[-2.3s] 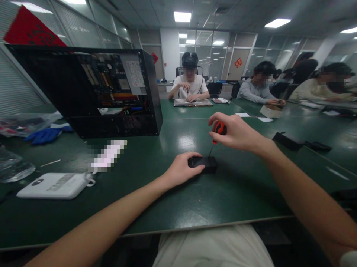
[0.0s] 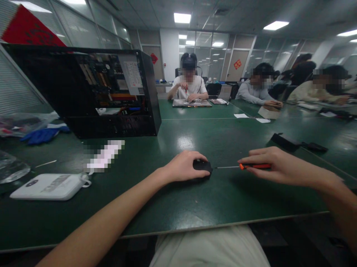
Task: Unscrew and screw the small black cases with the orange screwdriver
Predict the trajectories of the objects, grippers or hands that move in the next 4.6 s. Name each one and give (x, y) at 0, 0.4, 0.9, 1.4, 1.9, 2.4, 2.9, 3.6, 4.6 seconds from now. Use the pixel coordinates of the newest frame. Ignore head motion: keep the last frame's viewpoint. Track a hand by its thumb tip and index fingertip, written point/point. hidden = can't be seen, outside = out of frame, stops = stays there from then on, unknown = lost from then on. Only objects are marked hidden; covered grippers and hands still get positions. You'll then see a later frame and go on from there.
orange and black screwdriver: (245, 166) (240, 165) (235, 160) (234, 165) (235, 164) (233, 172) (226, 172) (220, 168) (217, 164)
left hand: (209, 175)/(208, 164) (210, 175)/(209, 165) (209, 173)/(209, 164) (209, 173)/(209, 164) (209, 173)/(209, 164) (209, 173)/(209, 163) (201, 174)/(203, 163) (200, 175)/(201, 164) (194, 174)/(197, 162)
right hand: (249, 171)/(237, 168) (243, 171)/(232, 167) (233, 164)/(235, 169) (241, 165)/(234, 169) (239, 167)/(235, 170) (233, 176)/(228, 174) (224, 176)/(216, 170) (218, 171)/(212, 166) (216, 165)/(203, 162)

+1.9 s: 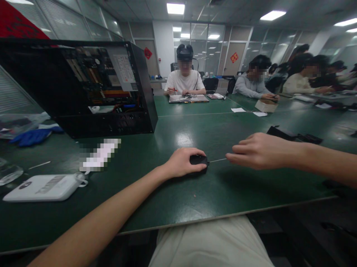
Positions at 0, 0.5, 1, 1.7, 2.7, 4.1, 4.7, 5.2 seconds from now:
orange and black screwdriver: (232, 157) (230, 165) (223, 165) (217, 161) (214, 158) (214, 152) stops
small black case with green circuit board: (199, 162) (198, 162) (196, 163) (198, 165) (197, 165) (201, 168) (199, 169) (202, 167)
flat black case lid: (199, 159) (198, 159) (196, 159) (199, 161) (197, 161) (201, 163) (184, 155) (186, 154)
left hand: (206, 167)/(206, 158) (206, 167)/(206, 157) (199, 169)/(200, 157) (198, 169)/(199, 158) (191, 168)/(194, 157) (199, 173)/(198, 161) (182, 149)/(181, 150) (183, 150)/(183, 150)
right hand: (236, 160)/(232, 163) (230, 169)/(225, 168) (221, 169)/(213, 164) (215, 165)/(209, 160) (213, 159)/(201, 157) (214, 154)/(210, 153) (205, 172)/(197, 153) (203, 173)/(196, 156)

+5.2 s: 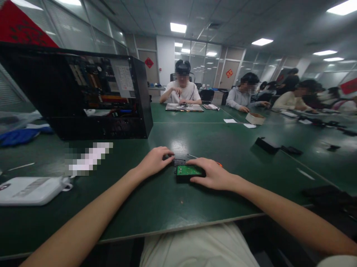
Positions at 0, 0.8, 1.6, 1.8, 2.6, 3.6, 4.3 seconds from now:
small black case with green circuit board: (191, 174) (293, 158) (291, 164) stops
flat black case lid: (177, 162) (179, 163) (192, 168) (221, 150) (292, 157) (291, 157) (294, 158)
left hand: (174, 157)/(175, 157) (176, 157)/(176, 159) (188, 165)/(191, 158) (186, 166)/(191, 154) (190, 174)/(197, 166) (190, 177)/(196, 172) (190, 178)/(194, 174)
right hand: (191, 180)/(186, 163) (290, 161)/(297, 155) (197, 163)/(185, 167) (232, 155)/(223, 149) (295, 160)/(294, 158) (291, 159)/(290, 157) (309, 163)/(306, 160)

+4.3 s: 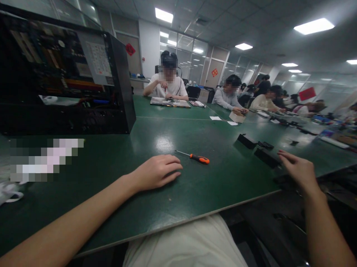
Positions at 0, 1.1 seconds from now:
left hand: (178, 175)/(182, 171) (164, 167)/(157, 177)
right hand: (279, 156)/(276, 154) (242, 137)/(248, 134)

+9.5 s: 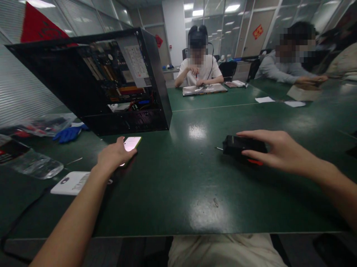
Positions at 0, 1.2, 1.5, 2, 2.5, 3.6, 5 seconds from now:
orange and black screwdriver: (243, 156) (243, 156) (240, 158) (242, 161) (242, 160) (249, 151) (251, 156)
small black case: (244, 147) (221, 168) (220, 169) (221, 170) (223, 171) (225, 176) (226, 176)
left hand: (139, 148)/(125, 140) (222, 176)/(225, 161) (222, 173)/(224, 161) (222, 174)/(222, 161) (225, 178)/(228, 164) (233, 182)/(234, 168) (234, 183)/(233, 167)
right hand: (246, 153)/(237, 135) (241, 153)/(238, 147) (243, 153)/(241, 150) (243, 164)/(241, 159) (246, 167)/(246, 162) (231, 133)/(240, 132) (235, 134)/(240, 135)

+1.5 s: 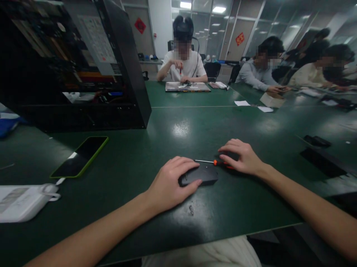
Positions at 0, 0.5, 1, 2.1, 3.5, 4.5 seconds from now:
orange and black screwdriver: (218, 163) (219, 166) (220, 165) (225, 165) (227, 171) (227, 167)
small black case: (198, 175) (198, 177) (201, 177) (202, 182) stops
left hand: (200, 180)/(202, 167) (199, 181)/(200, 166) (202, 184)/(206, 169) (210, 189)/(211, 174) stops
right hand: (221, 157)/(219, 154) (221, 168)/(220, 162) (224, 170)/(223, 165) (209, 140)/(218, 139) (213, 142)/(218, 142) (222, 145)/(212, 141)

